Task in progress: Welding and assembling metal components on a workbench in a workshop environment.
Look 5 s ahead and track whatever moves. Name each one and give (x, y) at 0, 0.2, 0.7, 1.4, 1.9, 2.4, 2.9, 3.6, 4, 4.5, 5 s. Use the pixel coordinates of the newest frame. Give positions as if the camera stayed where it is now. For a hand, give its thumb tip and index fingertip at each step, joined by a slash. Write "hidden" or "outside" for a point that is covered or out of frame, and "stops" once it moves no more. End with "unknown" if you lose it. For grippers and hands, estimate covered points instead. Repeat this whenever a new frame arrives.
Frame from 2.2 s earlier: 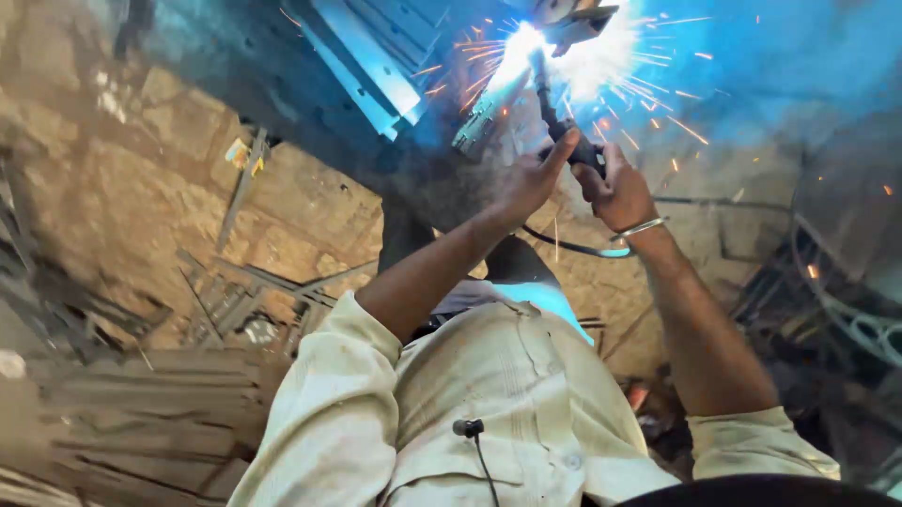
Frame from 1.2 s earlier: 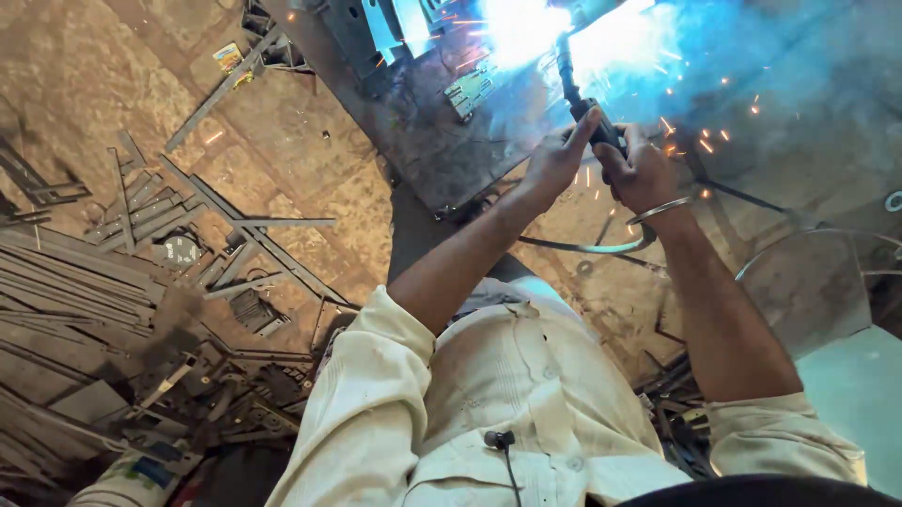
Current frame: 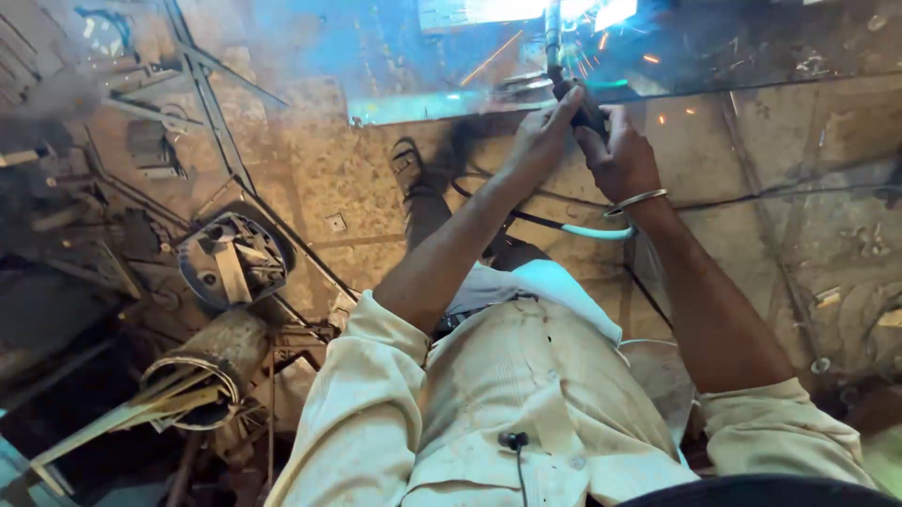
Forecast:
black welding torch: (575, 101) (579, 101) (586, 99) (590, 98) (593, 99) (642, 120) (616, 116) (618, 106) stops
left hand: (574, 94)/(580, 125) (577, 93)/(586, 120) (583, 93)/(587, 122) (590, 93)/(593, 119) (590, 94)/(602, 111) (592, 108)/(590, 131) (616, 109)/(580, 107) (614, 102)/(583, 99) (612, 101)/(592, 109) (606, 102)/(563, 106) (609, 102)/(562, 103)
right hand: (578, 129)/(600, 115) (585, 129)/(604, 114) (594, 131)/(611, 113) (601, 130)/(615, 115) (602, 129)/(615, 115) (629, 147)/(632, 147) (626, 139)/(608, 152) (628, 124)/(604, 137) stops

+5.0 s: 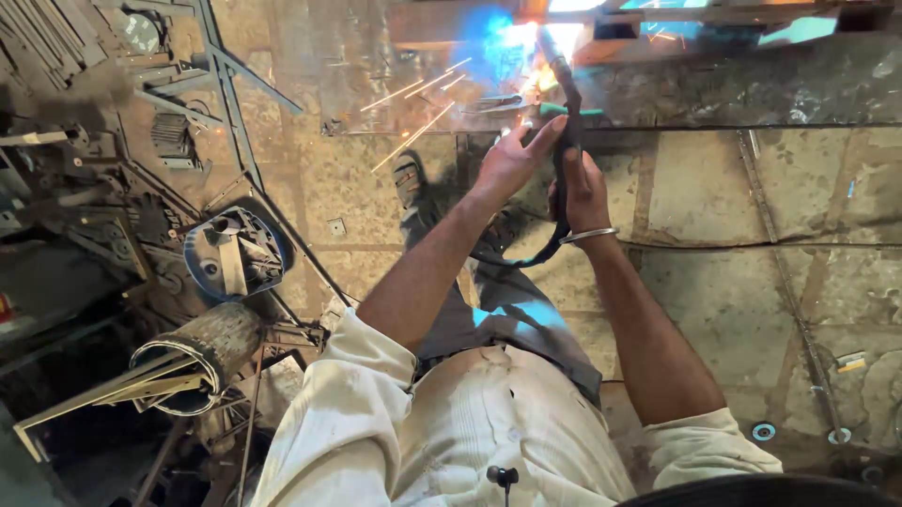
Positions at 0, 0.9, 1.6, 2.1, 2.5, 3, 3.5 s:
black welding torch: (569, 130) (573, 129) (568, 127) (582, 131) (588, 126) (583, 125) (580, 130)
left hand: (560, 125)/(528, 123) (563, 125)/(533, 134) (561, 125)/(521, 129) (576, 125)/(548, 132) (579, 122)/(543, 132) (572, 122)/(536, 146) (562, 127)/(537, 155)
right hand: (576, 148)/(559, 165) (578, 148)/(557, 161) (579, 145)/(560, 162) (595, 141)/(575, 159) (600, 134)/(578, 152) (595, 136)/(574, 157) (589, 141)/(568, 159)

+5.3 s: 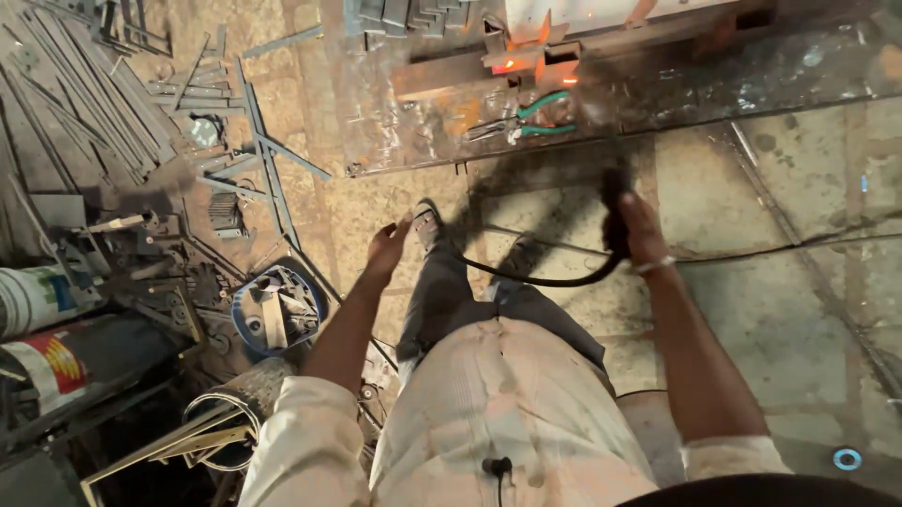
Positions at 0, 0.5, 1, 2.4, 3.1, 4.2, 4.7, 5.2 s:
black welding torch: (615, 197) hidden hidden outside outside stops
hinged steel jig clamp with lever: (634, 34) (634, 34) (634, 34) (634, 34) (625, 56) (597, 60) (607, 56) (606, 53)
small steel wedge: hidden hidden hidden hidden (515, 66) (479, 71) (468, 68) (465, 50)
left hand: (411, 216)/(394, 223) (453, 175)/(435, 174) (477, 185)/(470, 181) (508, 207)/(489, 210) (508, 47)/(493, 48) (467, 43)/(459, 45) (456, 44)/(448, 40) (456, 42)/(450, 40)

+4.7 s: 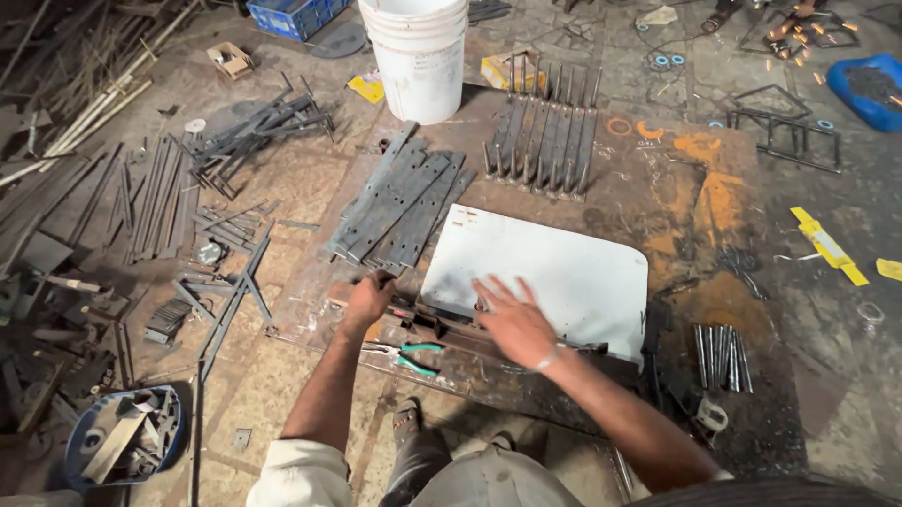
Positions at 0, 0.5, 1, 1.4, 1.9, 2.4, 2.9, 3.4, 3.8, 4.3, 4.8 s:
flat steel bar with two pins: (506, 334) (506, 334) (506, 334) (506, 334) (506, 334) (506, 334) (506, 334) (506, 334) (482, 308) (523, 283) (546, 236)
small steel wedge: (392, 299) (394, 288) (397, 294) (400, 292) (394, 287) (331, 263) (368, 333) (373, 301) hidden hidden hidden
small steel wedge: hidden (587, 355) (587, 355) (587, 355) (591, 346) (688, 342) (639, 411) (582, 371) hidden hidden hidden
small steel wedge: hidden hidden (484, 353) (503, 380) (510, 367) (510, 367) (510, 367) (510, 367) hidden hidden hidden
left hand: (393, 282)/(392, 277) (393, 281)/(392, 277) (393, 286)/(393, 283) (393, 287)/(394, 283) (399, 286)/(388, 276) (335, 256)/(339, 260) (376, 328)/(372, 345) (381, 252)/(377, 249) (448, 307)/(445, 298) (482, 269)/(481, 273) (522, 233)/(519, 232)
right hand: (498, 328)/(489, 322) (508, 413)/(514, 403) (477, 353)/(502, 331) (508, 392)/(517, 379) (589, 345)/(618, 328) (700, 322)/(712, 316) (650, 404)/(652, 403) (623, 318)/(629, 314) (508, 326)/(510, 323) (530, 280)/(530, 282) (578, 266)/(589, 262)

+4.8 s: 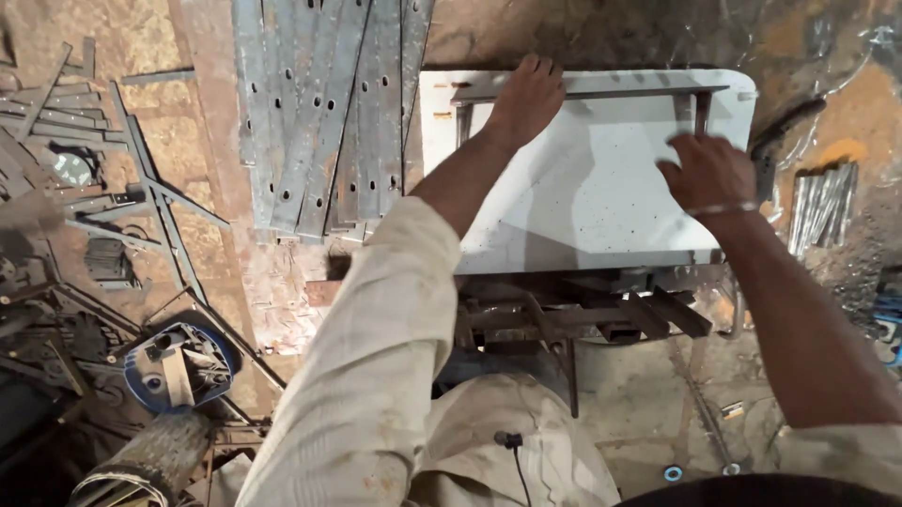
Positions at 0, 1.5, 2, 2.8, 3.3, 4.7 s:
flat steel bar with two pins: (589, 93) (585, 152) (596, 207) outside outside outside
left hand: (547, 98)/(541, 96) (454, 167)/(436, 173) (477, 156)/(455, 164) (499, 223)/(506, 165) (493, 184)/(496, 156) (486, 188)/(497, 160)
right hand: (658, 164)/(672, 146) (728, 171)/(737, 176) (725, 228)/(729, 216) outside outside outside

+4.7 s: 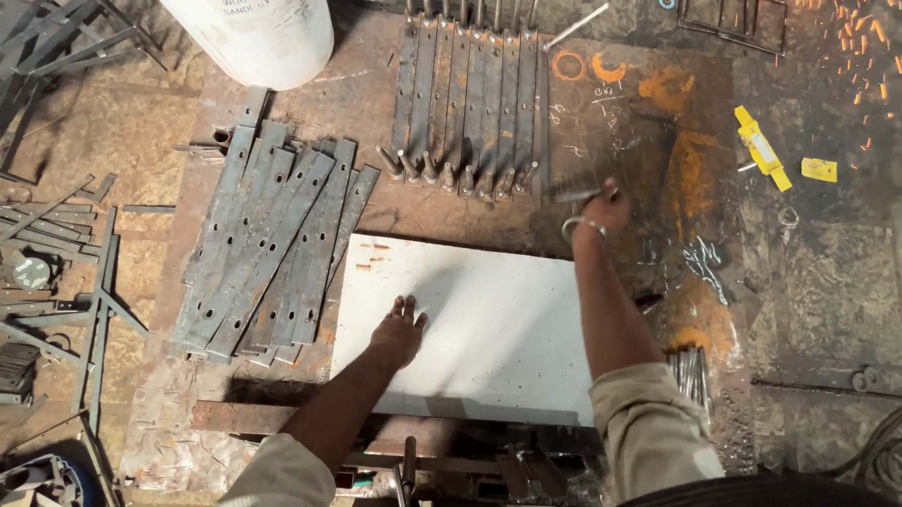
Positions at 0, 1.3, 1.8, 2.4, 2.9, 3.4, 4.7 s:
flat steel bar with two pins: (544, 124) (542, 101) (539, 110) (535, 116) (529, 124) stops
left hand: (408, 334)/(423, 311) (410, 330)/(424, 308) (413, 328)/(425, 306) (413, 328)/(425, 307) (405, 324)/(419, 302) (399, 338)/(410, 297) (284, 296)/(271, 278)
right hand: (610, 172)/(610, 192) (543, 163)/(560, 170) (528, 168)/(529, 155) (525, 177)/(532, 154) (539, 178)/(565, 145) (671, 438)/(680, 458) outside

